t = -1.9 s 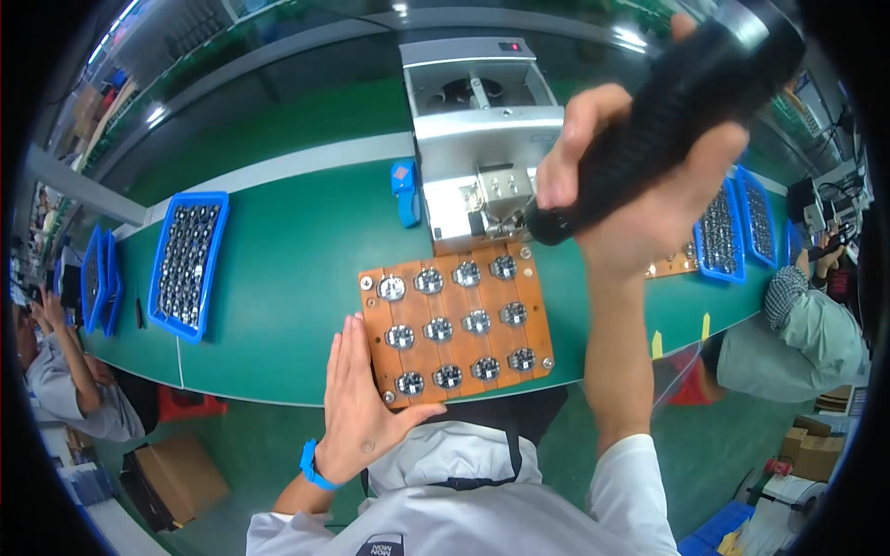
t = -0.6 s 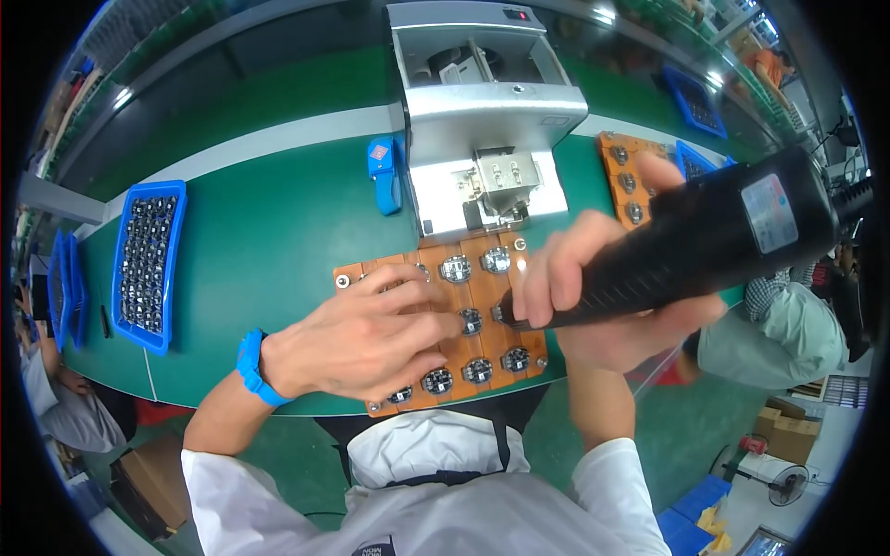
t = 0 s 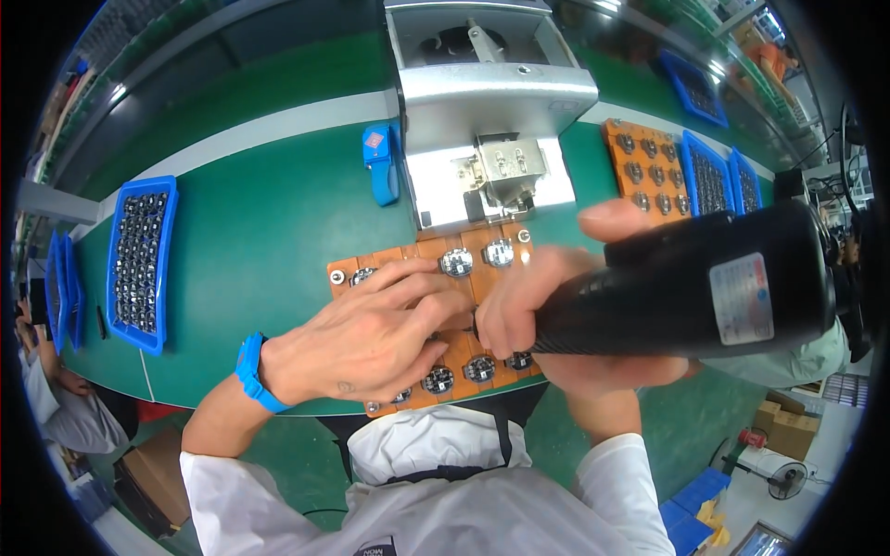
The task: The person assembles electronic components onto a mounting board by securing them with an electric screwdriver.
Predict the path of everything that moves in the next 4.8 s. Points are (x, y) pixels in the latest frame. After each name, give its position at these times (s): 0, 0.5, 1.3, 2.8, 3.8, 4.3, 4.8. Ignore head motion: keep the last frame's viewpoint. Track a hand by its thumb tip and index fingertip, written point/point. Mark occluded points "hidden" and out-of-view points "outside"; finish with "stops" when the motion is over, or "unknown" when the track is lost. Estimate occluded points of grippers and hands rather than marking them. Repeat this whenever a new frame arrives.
black electric screwdriver: (667, 295) (646, 384) (740, 167) (668, 399) (741, 166) (755, 192) (743, 175)
left hand: (435, 345)/(462, 307) (438, 343)/(454, 313) (451, 368)/(461, 318) (458, 420)/(457, 394) stops
right hand: (689, 366)/(550, 172) (549, 449)/(523, 308) (795, 289)/(688, 30) (654, 454)/(579, 289) (696, 180)/(593, 137) (790, 328)/(714, 65) (787, 290)/(627, 42)

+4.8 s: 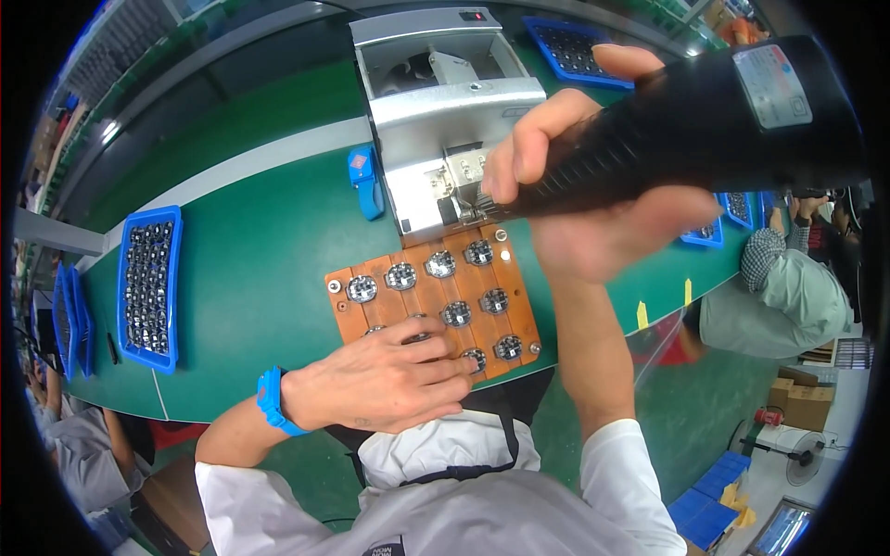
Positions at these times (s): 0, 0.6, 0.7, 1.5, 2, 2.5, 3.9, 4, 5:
black electric screwdriver: (667, 136) (664, 110) (657, 87) (657, 393) (624, 383) (606, 416) (611, 130) (608, 128) (642, 99)
orange mounting board with components: (435, 316) (435, 316) (435, 316) (435, 316) (435, 316) (435, 316) (435, 316) (434, 320) (463, 306)
right hand: (723, 224)/(558, 45) (700, 198)/(559, 34) (696, 185)/(556, 27) (709, 445)/(685, 257) (566, 439)/(599, 309) (595, 496)/(565, 363) (686, 96)/(624, 24) (683, 95)/(620, 23) (749, 106)/(616, 38)

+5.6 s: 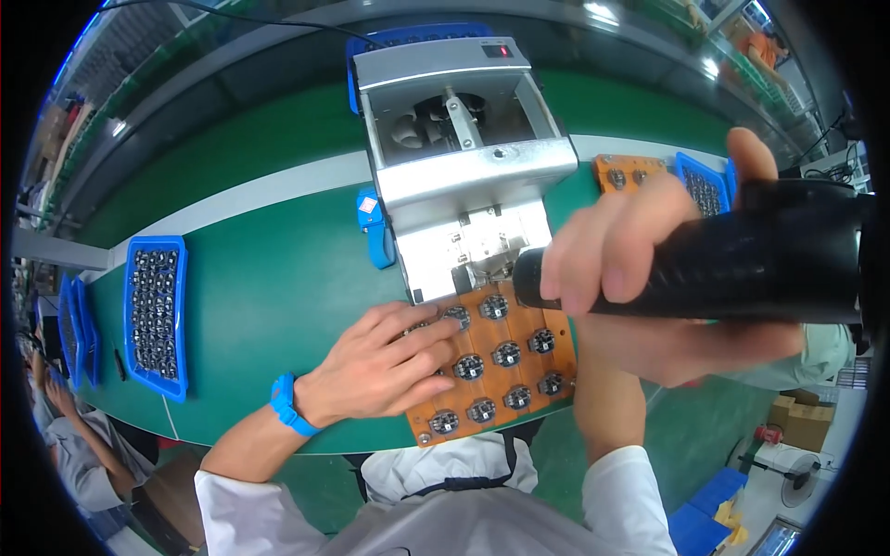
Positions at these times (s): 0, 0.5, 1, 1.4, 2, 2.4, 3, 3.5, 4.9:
black electric screwdriver: (709, 264) (723, 265) (712, 188) (663, 247) (644, 265) (685, 252) (749, 251) (764, 255) (769, 346)
left hand: (448, 381)/(444, 354) (452, 375)/(450, 344) (461, 376)/(456, 345) (469, 380)/(461, 345) (472, 383)/(467, 345) (471, 379)/(466, 344) (470, 380)/(462, 349) (473, 381)/(468, 349) (474, 381)/(471, 350)
right hand: (810, 351)/(733, 94) (761, 377)/(656, 99) (757, 328)/(605, 82) (699, 336)/(559, 158) (653, 370)/(531, 199) (739, 347)/(593, 126) (798, 362)/(711, 93) (810, 356)/(733, 103) (783, 416)/(713, 141)

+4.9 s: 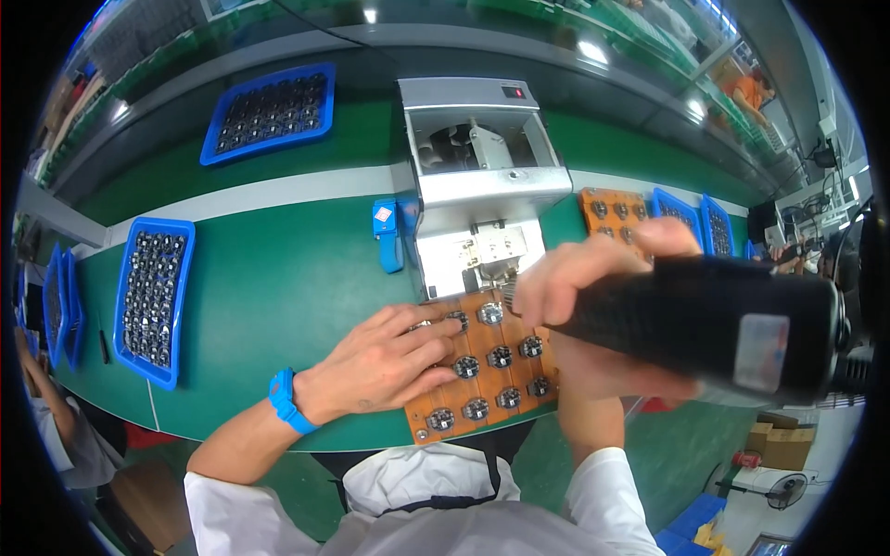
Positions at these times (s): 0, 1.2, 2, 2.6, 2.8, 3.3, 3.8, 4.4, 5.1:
black electric screwdriver: (681, 320) (690, 219) (674, 203) (613, 255) (606, 255) (598, 280) (669, 239) (682, 225) (638, 298)
left hand: (448, 378)/(447, 350) (447, 376)/(448, 347) (444, 375)/(450, 324) (442, 364)/(438, 309) (442, 363)/(438, 307) (443, 364)/(441, 309) (446, 367)/(446, 312) (443, 371)/(452, 336) (457, 416)/(451, 389)
right hand: (706, 375)/(636, 181) (744, 296)/(643, 118) (680, 299)/(578, 133) (637, 309)/(499, 204) (628, 317)/(485, 212) (609, 349)/(493, 247) (738, 303)/(627, 126) (719, 302)/(598, 121) (666, 352)/(539, 246)

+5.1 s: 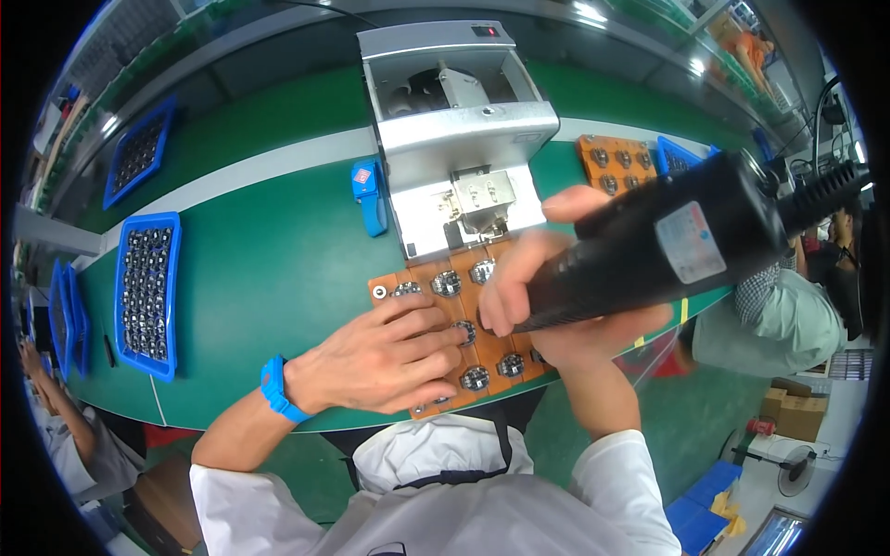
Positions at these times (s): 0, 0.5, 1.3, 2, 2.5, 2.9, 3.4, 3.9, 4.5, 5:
black electric screwdriver: (642, 250) (612, 262) (693, 172) (706, 178) (708, 188) (689, 155) (645, 327) (621, 362) (664, 282) (629, 279)
right hand: (678, 317)/(524, 195) (639, 335)/(476, 215) (773, 274)/(634, 42) (762, 283)/(604, 57) (746, 280)/(588, 69) (720, 272)/(549, 72) (703, 397)/(571, 251) (632, 400)/(521, 287) (726, 359)/(638, 164) (658, 342)/(540, 194)

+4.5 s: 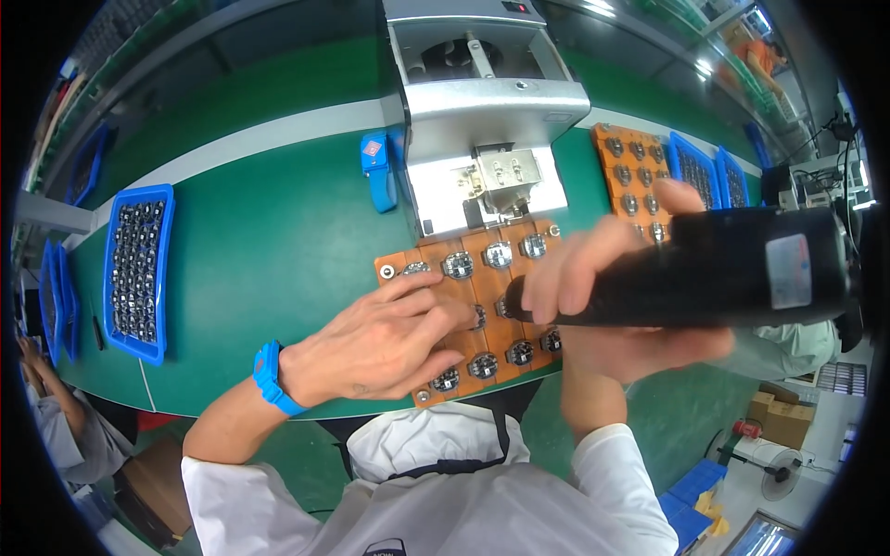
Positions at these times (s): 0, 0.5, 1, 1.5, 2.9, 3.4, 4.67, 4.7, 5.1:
black electric screwdriver: (688, 275) (655, 270) (643, 284) (651, 289) (716, 171) (725, 192) (694, 271) (687, 269) (670, 279)
left hand: (453, 359)/(458, 321) (449, 359)/(457, 320) (447, 358)/(452, 323) (451, 357)/(456, 322) (442, 354)/(471, 323) (456, 387)/(471, 377) (459, 352)/(453, 329) (462, 342)/(451, 319) (451, 336)/(434, 329)
right hand: (742, 354)/(668, 157) (683, 334)/(564, 179) (639, 364)/(534, 194) (635, 368)/(578, 176) (785, 267)/(590, 165) (769, 306)/(622, 55) (772, 309)/(731, 140) (766, 309)/(727, 144) (750, 324)/(718, 172)

